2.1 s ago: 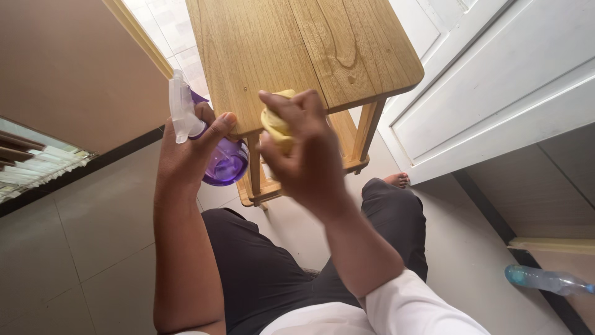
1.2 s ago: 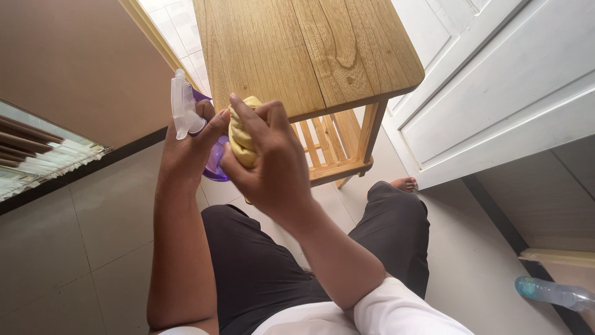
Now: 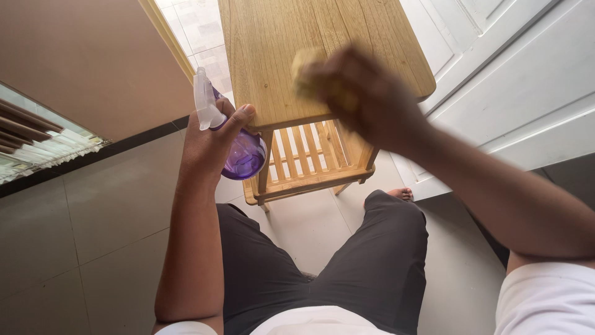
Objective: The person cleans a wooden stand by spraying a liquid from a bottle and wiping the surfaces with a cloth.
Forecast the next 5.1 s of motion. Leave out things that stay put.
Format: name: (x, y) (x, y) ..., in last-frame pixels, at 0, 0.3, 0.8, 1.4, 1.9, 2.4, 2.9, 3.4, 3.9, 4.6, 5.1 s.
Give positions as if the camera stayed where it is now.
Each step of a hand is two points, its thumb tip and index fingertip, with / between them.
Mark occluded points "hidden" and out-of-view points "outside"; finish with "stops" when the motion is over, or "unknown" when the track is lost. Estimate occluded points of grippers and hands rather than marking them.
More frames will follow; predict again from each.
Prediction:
purple spray bottle: (234, 142) (235, 144) (233, 147) (176, 206) (143, 242) (298, 160) (316, 158) (246, 143) (234, 115) (240, 129) (244, 132)
yellow cloth: (318, 79) (358, 47) (427, 80) (411, 65) (408, 61) (409, 66) (409, 68) (416, 68) (376, 99) (410, 59) (431, 33)
left hand: (251, 111)/(235, 125) (251, 109)/(232, 127) (248, 111)/(241, 130) (170, 182)/(181, 190) (132, 233)/(114, 213) (308, 133)/(309, 87) (343, 125)/(343, 134) (249, 105)/(264, 89) (236, 78)/(242, 62) (261, 96)/(254, 73) (260, 100)/(258, 84)
right hand: (320, 105)/(310, 82) (351, 49)/(363, 22) (424, 79)/(432, 59) (412, 63)/(419, 54) (407, 61)/(415, 52) (405, 66)/(415, 58) (406, 70)/(418, 59) (413, 67)/(416, 56) (367, 116)/(364, 83) (399, 66)/(411, 35) (420, 34)/(435, 16)

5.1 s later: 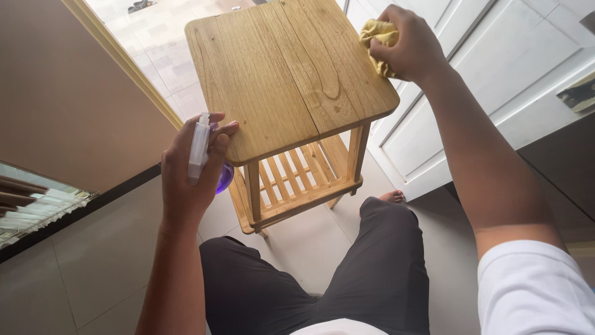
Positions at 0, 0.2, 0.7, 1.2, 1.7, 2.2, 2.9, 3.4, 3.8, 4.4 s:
yellow cloth: (379, 42) (341, 44) (335, 24) (313, 118) (322, 36) (298, 20) (292, 24) (230, 182) (376, 130) (330, 161)
left hand: (224, 133)/(220, 117) (221, 135)/(219, 123) (222, 132)/(220, 122) (219, 136)/(216, 123) (218, 136)/(216, 124) (215, 137)/(212, 123) (209, 136)/(208, 122) (213, 132)/(210, 125) (219, 135)/(219, 126) (220, 135)/(218, 126)
right hand: (369, 44)/(379, 26) (331, 47)/(338, 28) (333, 18)/(334, 4) (309, 117)/(313, 99) (315, 40)/(326, 33) (292, 13)/(305, 20) (282, 33)/(289, 36) (248, 190)/(236, 167) (385, 124)/(409, 119) (328, 163)/(360, 153)

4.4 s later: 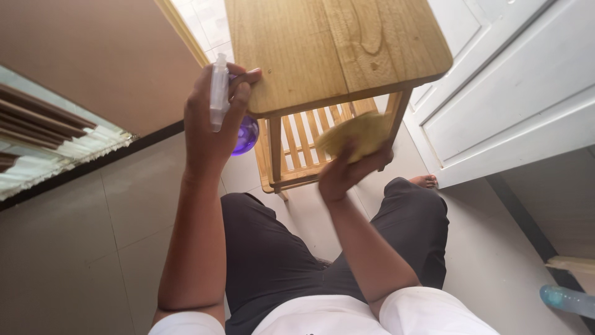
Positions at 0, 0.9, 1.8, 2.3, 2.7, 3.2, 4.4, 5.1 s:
yellow cloth: (355, 135) (290, 177) (282, 174) (283, 166) (369, 160) (329, 172) (361, 145) (334, 167)
left hand: (243, 84)/(243, 75) (242, 95)/(243, 85) (242, 88)/(240, 77) (240, 82)/(238, 75) (243, 84)/(239, 71) (244, 83)/(239, 70) (233, 100)/(198, 69) (240, 87)/(230, 77)
right hand: (352, 137)/(390, 132) (286, 190)/(273, 183) (277, 188)/(273, 178) (277, 173)/(274, 161) (365, 154)/(383, 152) (322, 171)/(332, 163) (359, 143)/(368, 139) (336, 163)/(351, 152)

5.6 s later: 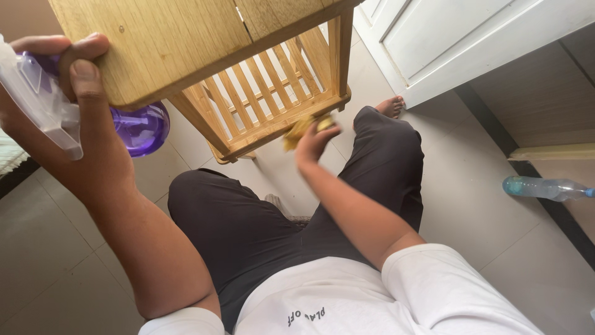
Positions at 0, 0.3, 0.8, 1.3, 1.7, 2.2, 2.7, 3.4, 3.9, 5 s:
purple spray bottle: (121, 119) (118, 118) (119, 110) (128, 116) (139, 114) (129, 111) (90, 118) (80, 127) (107, 126) (94, 134)
yellow cloth: (305, 130) (228, 185) (404, 51) (352, 84) (367, 39) (348, 87) (353, 44) (310, 90) (313, 113) (213, 130)
left hand: (88, 70)/(64, 60) (88, 65)/(64, 57) (87, 60)/(65, 54) (94, 64)/(62, 53) (100, 62)/(67, 50) (92, 63)/(54, 54) (50, 56)/(25, 42) (39, 75)/(28, 65) (75, 75)/(49, 81) (52, 76)/(47, 82)
right hand: (317, 122)/(331, 121) (231, 161)/(242, 160) (416, 26)/(414, 10) (349, 66)/(348, 68) (369, 34)/(379, 17) (346, 81)/(356, 70) (332, 59)/(338, 38) (307, 98)/(299, 81) (312, 111)/(314, 94) (213, 91)/(201, 86)

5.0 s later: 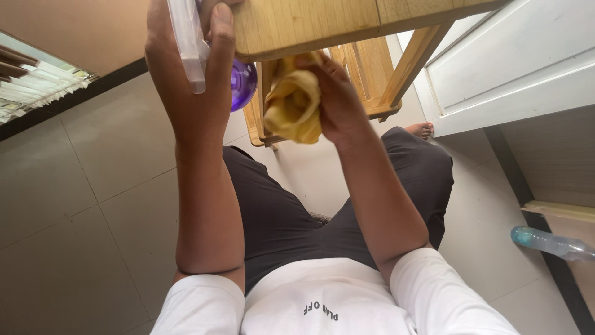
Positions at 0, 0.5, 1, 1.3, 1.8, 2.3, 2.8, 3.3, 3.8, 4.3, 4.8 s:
purple spray bottle: (231, 74) (237, 73) (244, 73) (243, 70) (241, 69) (240, 69) (245, 63) (253, 61) (243, 65) (230, 70) (228, 66)
yellow cloth: (294, 102) (286, 144) (294, 116) (391, 87) (401, 103) (450, 56) (413, 87) (413, 78) (497, 44) (298, 81) (435, 74)
left hand: (223, 12)/(212, 17) (232, 11)/outside (236, 11)/outside (237, 13)/outside (233, 9)/outside (232, 11)/outside (233, 7)/outside (247, 0)/outside (238, 4)/outside (229, 11)/outside (233, 11)/outside
right hand: (308, 66)/(295, 59) (284, 116)/(282, 104) (296, 95)/(295, 73) (395, 72)/(378, 68) (403, 103)/(396, 87) (469, 7)/(466, 8) (428, 70)/(427, 66) (428, 73)/(442, 41) (507, 52)/(531, 42) (303, 74)/(331, 58) (445, 73)/(472, 67)

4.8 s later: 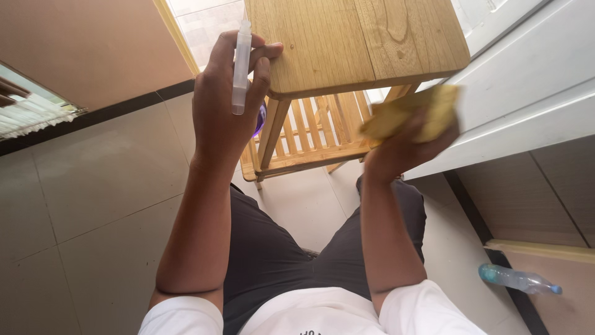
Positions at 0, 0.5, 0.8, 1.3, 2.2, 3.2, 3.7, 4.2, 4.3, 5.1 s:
purple spray bottle: (251, 100) (248, 101) (249, 104) (256, 107) (253, 113) (251, 117) (252, 114) (255, 110) (255, 108) (270, 111)
yellow cloth: (412, 114) (285, 126) (375, 150) (439, 9) (409, 13) (342, 2) (394, 65) (390, 29) (361, 61) (387, 93)
left hand: (260, 60)/(258, 46) (254, 61)/(249, 45) (267, 59)/(257, 26) (280, 54)/(271, 42) (266, 72)/(262, 47) (266, 73)/(262, 47) (266, 72)/(264, 46) (262, 70)/(260, 46) (260, 70)/(259, 45) (272, 71)/(266, 46)
right hand: (419, 113)/(440, 109) (281, 128)/(294, 110) (372, 153)/(388, 127) outside (386, 10)/outside outside (393, 73)/(373, 37) (385, 46)/(398, 16) (352, 78)/(370, 46) (371, 96)/(413, 69)

